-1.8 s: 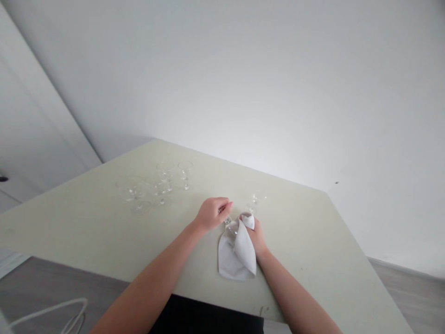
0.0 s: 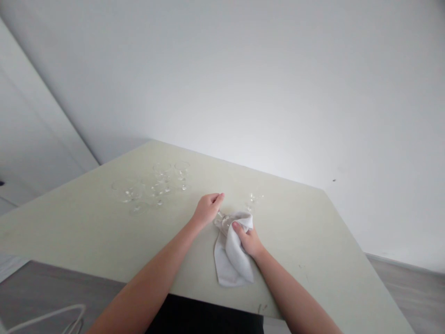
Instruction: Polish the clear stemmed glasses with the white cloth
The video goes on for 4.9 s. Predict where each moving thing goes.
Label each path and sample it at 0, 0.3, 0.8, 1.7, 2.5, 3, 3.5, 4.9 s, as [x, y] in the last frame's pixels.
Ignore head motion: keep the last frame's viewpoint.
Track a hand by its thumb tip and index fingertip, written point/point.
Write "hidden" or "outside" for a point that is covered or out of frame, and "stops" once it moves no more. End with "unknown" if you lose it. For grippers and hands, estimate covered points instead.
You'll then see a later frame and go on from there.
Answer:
right hand: [233, 224]/[234, 229] [238, 220]/[234, 227] [246, 215]/[238, 221] [242, 218]/[233, 224] [239, 220]/[233, 228] [239, 220]/[234, 229] [237, 222]/[234, 231] [232, 227]/[233, 237]

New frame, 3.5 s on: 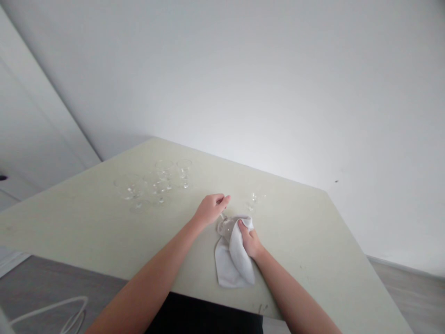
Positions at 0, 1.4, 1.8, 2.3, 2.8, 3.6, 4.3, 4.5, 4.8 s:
right hand: [238, 221]/[235, 230] [234, 226]/[234, 236] [233, 226]/[235, 236] [232, 227]/[234, 239] stops

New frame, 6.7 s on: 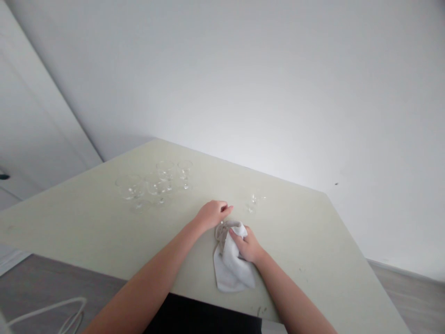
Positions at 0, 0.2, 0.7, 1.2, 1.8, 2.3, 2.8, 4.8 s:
clear stemmed glass: [223, 233] [223, 233] [223, 232] [223, 232] [223, 232] [223, 232] [223, 233] [242, 195]
left hand: [232, 208]/[223, 217] [232, 208]/[223, 217] [232, 208]/[223, 217] [232, 208]/[223, 217] [232, 208]/[223, 217] [232, 208]/[223, 218] [232, 209]/[224, 218] [240, 205]/[239, 211]

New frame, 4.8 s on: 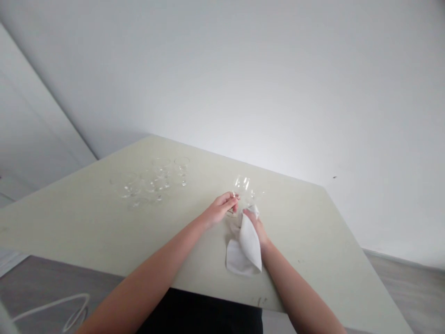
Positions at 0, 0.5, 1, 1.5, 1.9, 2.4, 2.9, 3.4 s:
white cloth: hidden [240, 264] [240, 265] [240, 265] [240, 265] [239, 262] [236, 244] [230, 241]
clear stemmed glass: [240, 189] [246, 199] [251, 203] stops
clear stemmed glass: [181, 171] [181, 171] [181, 171] [181, 171] [181, 171] [181, 171] [184, 172] [224, 193]
left hand: [239, 200]/[237, 206] [248, 213]/[246, 209] [244, 231]/[245, 226] [246, 232]/[250, 224] [241, 216]/[243, 214] [194, 183]/[179, 181] [194, 176]/[188, 176] [225, 198]/[220, 201]

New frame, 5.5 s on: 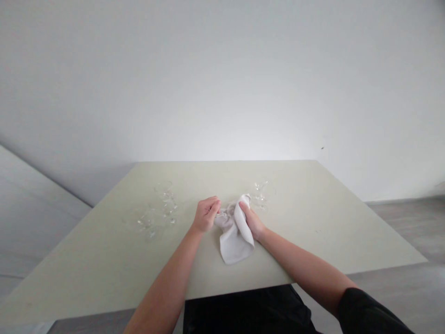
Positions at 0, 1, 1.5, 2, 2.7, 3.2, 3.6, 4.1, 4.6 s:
white cloth: [236, 233] [233, 233] [233, 234] [232, 235] [233, 237] [234, 238] [236, 239] [236, 241] [237, 245]
clear stemmed glass: [229, 212] [224, 212] [223, 212] [222, 212] [227, 214] [228, 221] stops
left hand: [220, 201]/[217, 214] [213, 201]/[215, 213] [204, 191]/[209, 208] [205, 189]/[207, 207] [212, 189]/[206, 207] [214, 192]/[208, 210] [216, 195]/[210, 212] [214, 194]/[209, 211] [213, 192]/[208, 210]
right hand: [239, 203]/[234, 207] [236, 206]/[235, 208] [232, 212]/[234, 207] [231, 215]/[232, 208] [248, 203]/[233, 206] [229, 224]/[232, 216] [230, 227]/[235, 222] [228, 232]/[226, 224] [229, 231]/[227, 226]

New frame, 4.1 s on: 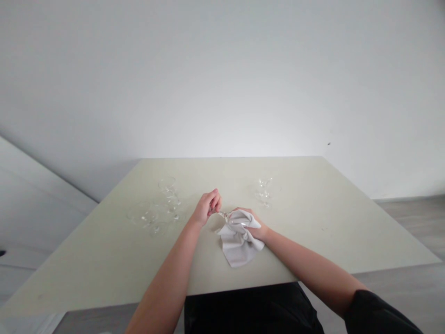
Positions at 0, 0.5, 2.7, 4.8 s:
white cloth: [241, 238] [242, 242] [245, 223] [250, 247]
clear stemmed glass: [234, 221] [233, 220] [247, 207] [235, 208]
left hand: [218, 190]/[213, 208] [217, 189]/[212, 207] [237, 217]/[227, 219] [228, 210]/[238, 199]
right hand: [233, 229]/[231, 221] [233, 228]/[231, 223] [239, 212]/[239, 215] [236, 226]/[232, 231]

